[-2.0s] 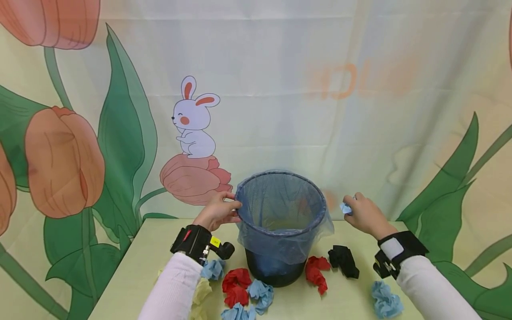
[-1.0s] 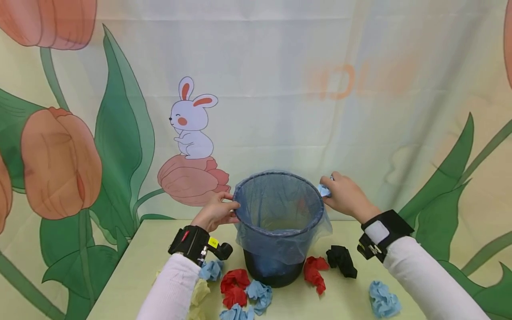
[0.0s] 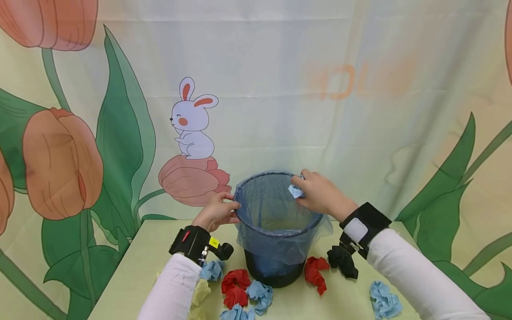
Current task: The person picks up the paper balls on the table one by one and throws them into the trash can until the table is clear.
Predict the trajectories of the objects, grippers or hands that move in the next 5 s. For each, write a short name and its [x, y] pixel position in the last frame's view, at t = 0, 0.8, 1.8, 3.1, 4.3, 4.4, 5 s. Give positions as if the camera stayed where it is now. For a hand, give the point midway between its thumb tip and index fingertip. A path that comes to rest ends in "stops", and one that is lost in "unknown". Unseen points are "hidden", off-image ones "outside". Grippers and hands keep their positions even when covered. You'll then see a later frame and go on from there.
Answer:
light blue crumpled paper ball: [295, 191] [287, 199] hidden hidden hidden hidden hidden
right hand: [284, 189] [275, 197] [273, 197] [313, 195] [305, 240] [303, 242] [297, 253]

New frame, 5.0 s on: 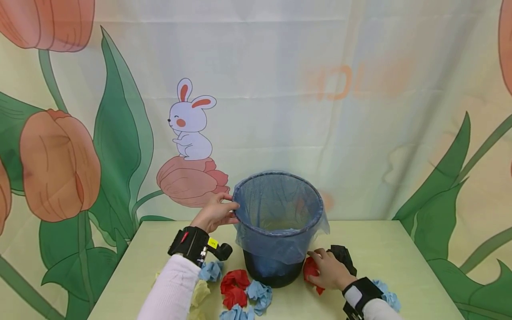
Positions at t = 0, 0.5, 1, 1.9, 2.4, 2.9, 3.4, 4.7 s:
red crumpled paper ball: [312, 272] [309, 275] [307, 277] [305, 286] [309, 283] [315, 275] [322, 261] [338, 216]
right hand: [296, 253] [294, 262] [291, 264] [291, 271] [296, 271] [302, 265] [309, 250] [323, 211]

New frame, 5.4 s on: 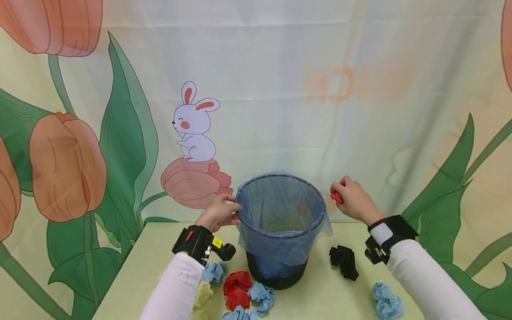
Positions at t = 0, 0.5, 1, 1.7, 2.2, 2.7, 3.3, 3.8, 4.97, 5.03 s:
red crumpled paper ball: [337, 196] [327, 191] [311, 193] [295, 201] [292, 205] [270, 262] stops
right hand: [321, 193] [311, 189] [295, 190] [281, 199] [277, 201] [280, 200] [295, 187] [314, 188] [332, 228] [333, 232]

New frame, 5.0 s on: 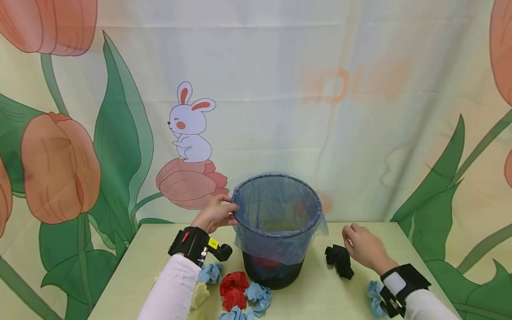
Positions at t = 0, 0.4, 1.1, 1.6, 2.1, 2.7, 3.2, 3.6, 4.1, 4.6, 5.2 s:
light blue crumpled paper ball: [375, 299] [375, 299] [375, 299] [375, 299] [370, 301] [366, 300] [363, 291] [359, 280] [357, 257] [352, 238] [343, 218]
right hand: [329, 231] [329, 241] [339, 269] [340, 280] [341, 284] [342, 287] [342, 278] [338, 267] [338, 246] [334, 230] [325, 211]

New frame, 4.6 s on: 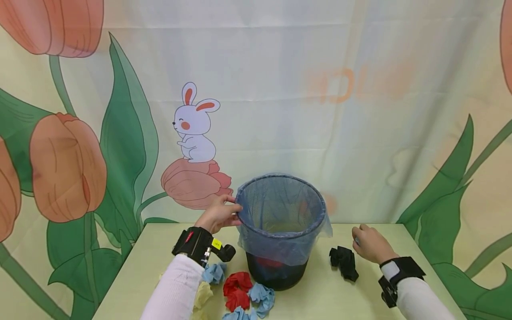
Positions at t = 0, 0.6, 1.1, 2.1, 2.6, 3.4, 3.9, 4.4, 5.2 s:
light blue crumpled paper ball: [358, 241] [347, 220] [340, 205] [321, 192] [309, 193] [299, 200] [299, 202] hidden hidden
right hand: [338, 231] [330, 212] [323, 200] [306, 190] [294, 190] [284, 197] [281, 197] [280, 196] [294, 189]

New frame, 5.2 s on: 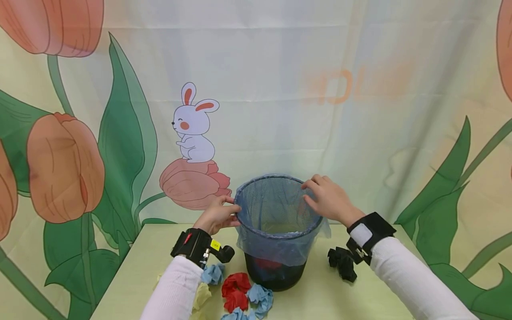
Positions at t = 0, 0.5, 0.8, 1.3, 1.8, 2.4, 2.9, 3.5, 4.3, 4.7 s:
black crumpled paper ball: [342, 263] [342, 263] [342, 263] [342, 263] [342, 263] [342, 263] [334, 262] [333, 270] stops
right hand: [293, 190] [308, 188] [315, 195] [317, 208] [317, 225] [317, 240] [314, 250] [314, 259] stops

